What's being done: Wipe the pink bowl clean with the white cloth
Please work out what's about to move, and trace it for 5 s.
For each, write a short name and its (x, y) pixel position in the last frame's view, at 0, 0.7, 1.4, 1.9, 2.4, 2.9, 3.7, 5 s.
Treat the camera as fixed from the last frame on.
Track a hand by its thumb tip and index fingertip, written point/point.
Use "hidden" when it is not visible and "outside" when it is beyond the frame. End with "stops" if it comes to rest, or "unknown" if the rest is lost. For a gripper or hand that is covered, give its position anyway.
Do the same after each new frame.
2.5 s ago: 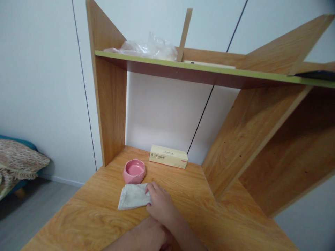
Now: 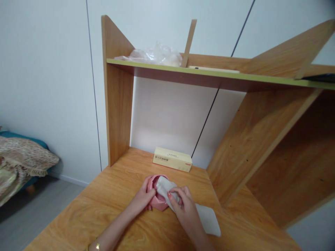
pink bowl: (158, 193) (161, 197) (165, 202) (165, 200) (166, 203) (165, 201) (167, 212) (167, 206)
white cloth: (183, 204) (189, 212) (194, 214) (199, 209) (198, 208) (194, 200) (180, 186) (179, 190)
left hand: (156, 189)/(154, 178) (159, 199)/(161, 180) (162, 204)/(164, 183) (161, 202)/(164, 183) (164, 207)/(166, 183) (162, 206)/(166, 183) (162, 215)/(170, 190) (161, 209)/(163, 184)
right hand: (171, 196)/(169, 194) (167, 203)/(181, 187) (174, 198)/(186, 184) (177, 196)/(186, 182) (177, 198)/(182, 181) (177, 198)/(180, 181) (171, 197)/(174, 178) (174, 198)/(180, 178)

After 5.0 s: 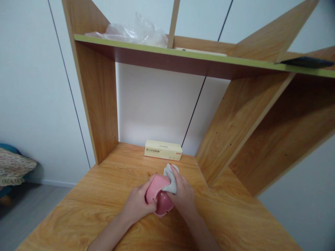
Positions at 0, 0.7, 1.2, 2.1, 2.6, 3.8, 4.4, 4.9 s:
pink bowl: (160, 195) (159, 195) (160, 188) (163, 185) (160, 194) (159, 196) (159, 194) (159, 186)
white cloth: (171, 178) (171, 181) (173, 182) (175, 184) (174, 181) (172, 181) (173, 182) (172, 187)
left hand: (154, 199)/(154, 175) (156, 201)/(154, 176) (158, 196)/(150, 172) (162, 201)/(151, 173) (159, 202)/(154, 179) (159, 201)/(151, 173) (157, 204)/(154, 179) (160, 200)/(149, 172)

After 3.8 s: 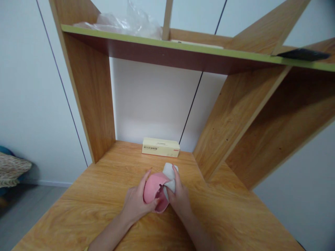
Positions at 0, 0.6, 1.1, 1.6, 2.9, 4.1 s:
pink bowl: (157, 192) (156, 191) (157, 183) (157, 191) (157, 175) (187, 176)
white cloth: (170, 178) (170, 178) (170, 183) (170, 179) (150, 210) (155, 203)
left hand: (157, 197)/(149, 171) (155, 200)/(152, 176) (158, 197)/(146, 169) (153, 191)/(151, 175) (148, 179)/(147, 169) (143, 179)/(145, 175)
right hand: (168, 185)/(173, 166) (168, 185)/(172, 168) (170, 180)/(176, 168) (170, 183)/(176, 167) (170, 175)/(165, 167) (170, 213)/(175, 212)

